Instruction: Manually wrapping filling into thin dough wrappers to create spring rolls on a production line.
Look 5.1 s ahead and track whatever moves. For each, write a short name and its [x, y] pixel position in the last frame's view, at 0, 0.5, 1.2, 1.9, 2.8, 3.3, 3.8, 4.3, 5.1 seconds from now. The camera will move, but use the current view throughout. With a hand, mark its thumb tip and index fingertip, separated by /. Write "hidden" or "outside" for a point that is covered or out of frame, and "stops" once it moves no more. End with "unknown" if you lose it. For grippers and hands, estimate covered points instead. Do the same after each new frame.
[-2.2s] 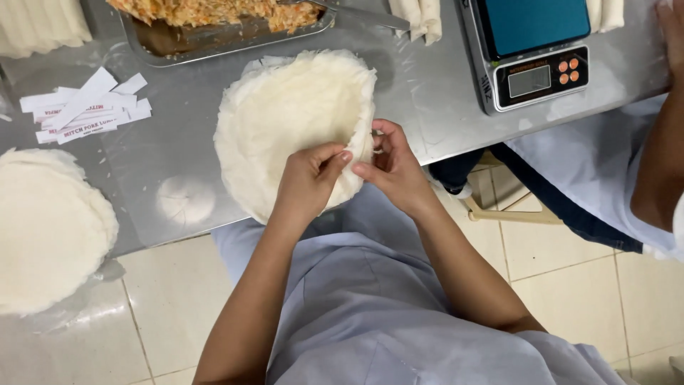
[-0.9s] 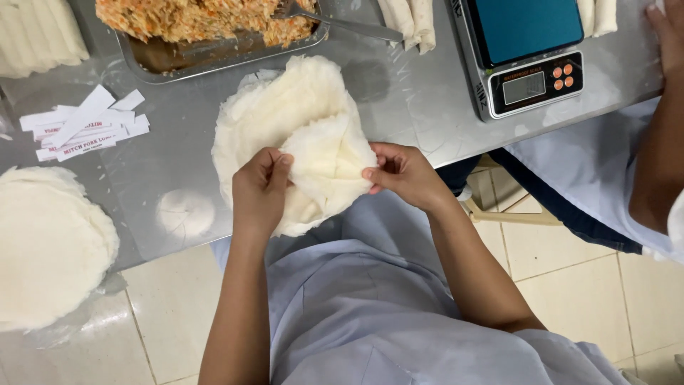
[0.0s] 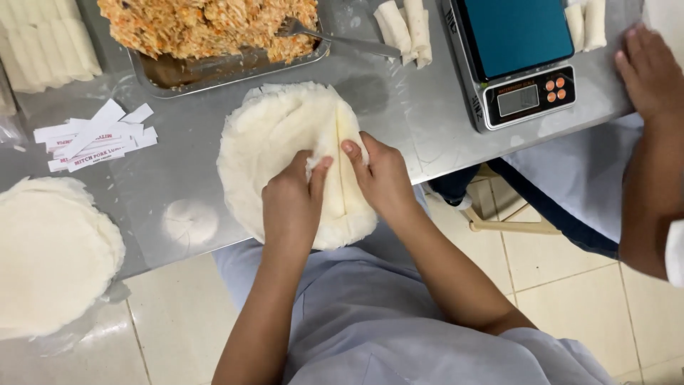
stack of round dough wrappers: [291, 160] [266, 125] [266, 125] [266, 125] [266, 125] [266, 178] [300, 185] [373, 229] [368, 160]
round dough wrapper: [324, 166] [261, 209] [206, 181] [184, 246] [47, 268] stops
left hand: [329, 164]/[309, 155] [216, 199]/[214, 207] [194, 199]/[192, 188] [174, 282]/[155, 261] [334, 194]/[305, 157] [290, 197]/[300, 178] [235, 191]/[255, 180] [307, 234]/[309, 149] [277, 136]/[261, 111]
right hand: [349, 146]/[351, 151] [384, 150]/[385, 151] [352, 248]/[320, 232] [342, 201]/[326, 189] [357, 164]/[345, 156] [316, 188]/[336, 149] [363, 218]/[351, 196] [423, 261]/[418, 236] [389, 246]/[395, 217]

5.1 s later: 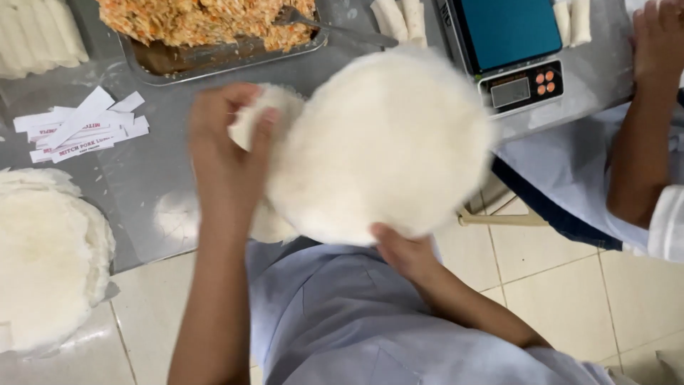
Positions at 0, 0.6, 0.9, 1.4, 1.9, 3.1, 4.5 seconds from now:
stack of round dough wrappers: [369, 150] [299, 165] [298, 163] [292, 166] [248, 155] [276, 168] [273, 168]
round dough wrapper: hidden hidden hidden [324, 172] [342, 191] [459, 182] hidden
left hand: [278, 125]/[261, 99] [340, 193]/[332, 190] [372, 218]/[349, 191] [341, 197]/[342, 212] [321, 189]/[321, 179] [220, 143]/[235, 143] unknown
right hand: [385, 239]/[391, 211] [374, 215]/[357, 190] [385, 200]/[368, 194] [364, 196]/[370, 172] [353, 189]/[359, 170] [504, 143]/[504, 136] [328, 141]/[335, 137]

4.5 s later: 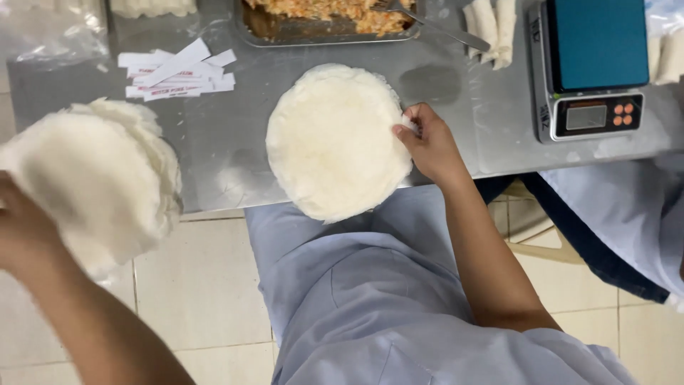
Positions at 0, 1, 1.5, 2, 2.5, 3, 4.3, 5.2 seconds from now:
stack of round dough wrappers: [339, 142] [375, 120] [393, 124] [391, 129] [428, 167] [399, 143] [375, 112] [366, 129]
round dough wrapper: hidden [399, 152] [412, 147] [408, 145] [297, 137] [60, 200] [96, 183] [96, 183]
round dough wrapper: hidden hidden hidden hidden hidden hidden [398, 142] [370, 144]
right hand: [399, 125]/[406, 123] [438, 180]/[443, 137] [431, 170]/[436, 141] [420, 157]/[425, 145] [452, 190]/[449, 173] [430, 161]/[424, 147] [420, 147]/[419, 122] [406, 139]/[415, 114]

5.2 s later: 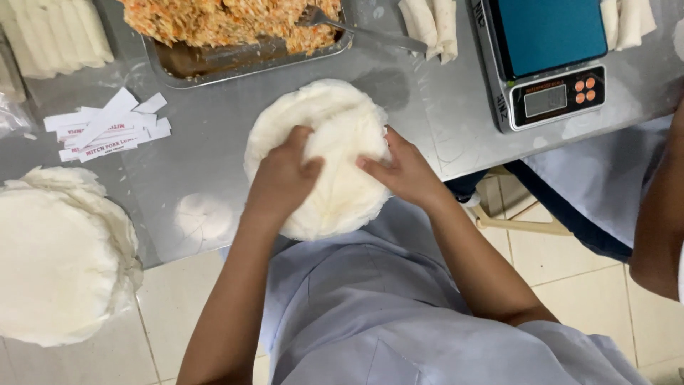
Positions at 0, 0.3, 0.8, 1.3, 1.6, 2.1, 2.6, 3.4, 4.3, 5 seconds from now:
stack of round dough wrappers: [318, 158] [320, 162] [320, 166] [321, 166] [322, 166] [320, 167] [325, 164] [316, 172] [313, 174] [316, 153]
round dough wrapper: [326, 171] [317, 176] [326, 190] [320, 184] [318, 178] [312, 182] [311, 172] [310, 179] [29, 276] [71, 265]
left hand: [327, 158]/[309, 132] [322, 146]/[308, 125] [347, 154]/[344, 147] [341, 144]/[337, 130] [335, 129]/[333, 119] [334, 125]/[332, 125] [306, 131]/[293, 124] [309, 138]/[286, 128] [64, 249]/outside [385, 205]/[362, 178]
right hand: [359, 163]/[367, 133] [360, 156]/[367, 146] [361, 156]/[363, 151] [369, 157]/[369, 159] [363, 154]/[366, 154] [360, 144]/[361, 150] [374, 142]/[368, 141] [341, 135]/[352, 129] [355, 130]/[351, 115] [423, 160]/[372, 166]

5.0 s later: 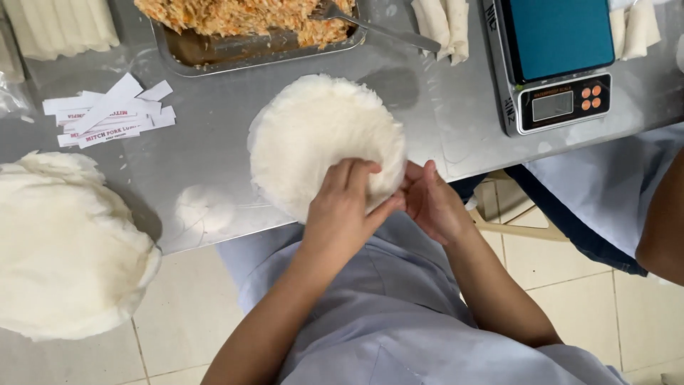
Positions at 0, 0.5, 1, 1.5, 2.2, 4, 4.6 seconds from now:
stack of round dough wrappers: [326, 148] [322, 148] [317, 147] [318, 147] [324, 179] [301, 136] [292, 152]
round dough wrapper: hidden [369, 176] [336, 177] [325, 167] [321, 185] [42, 271] [46, 262]
left hand: [394, 202]/[372, 174] [361, 178]/[358, 178] [351, 165]/[332, 147] [328, 155]/[319, 115] [330, 178]/[329, 159] outside [315, 166]/[312, 146]
right hand: [434, 158]/[380, 163] [386, 175]/[393, 141] [341, 158]/[363, 142] [336, 144]/[349, 119] [332, 149]/[337, 125] [373, 127]/[364, 118] [371, 183]/[368, 153]

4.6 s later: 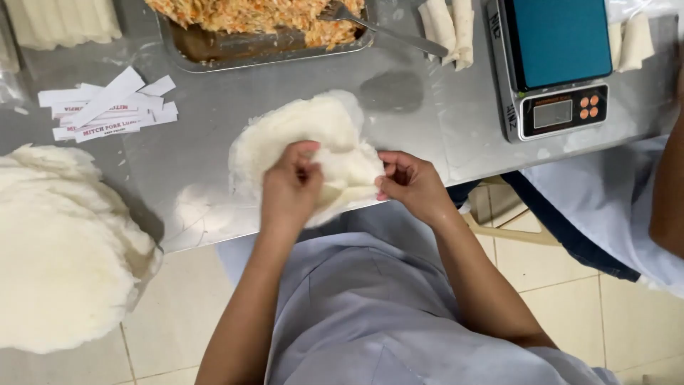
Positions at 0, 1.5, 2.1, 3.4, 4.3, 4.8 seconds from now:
round dough wrapper: hidden [351, 168] [358, 154] [196, 225] [18, 253] [18, 253]
thin translucent dough wrapper: hidden hidden [303, 153] hidden [311, 138] [299, 150]
metal fork: [390, 32] [390, 32] [390, 32] [390, 32] [390, 32] [312, 22]
left hand: [323, 170]/[320, 150] [337, 147]/[328, 135] [302, 124]/[310, 134] [299, 248]/[302, 250] [282, 158]/[280, 136] [211, 98]/[198, 86]
right hand: [378, 188]/[375, 158] [360, 135]/[358, 140] [379, 111]/[371, 118] [115, 261]/[93, 213] [423, 100]/[418, 78] [358, 45]/[311, 22]

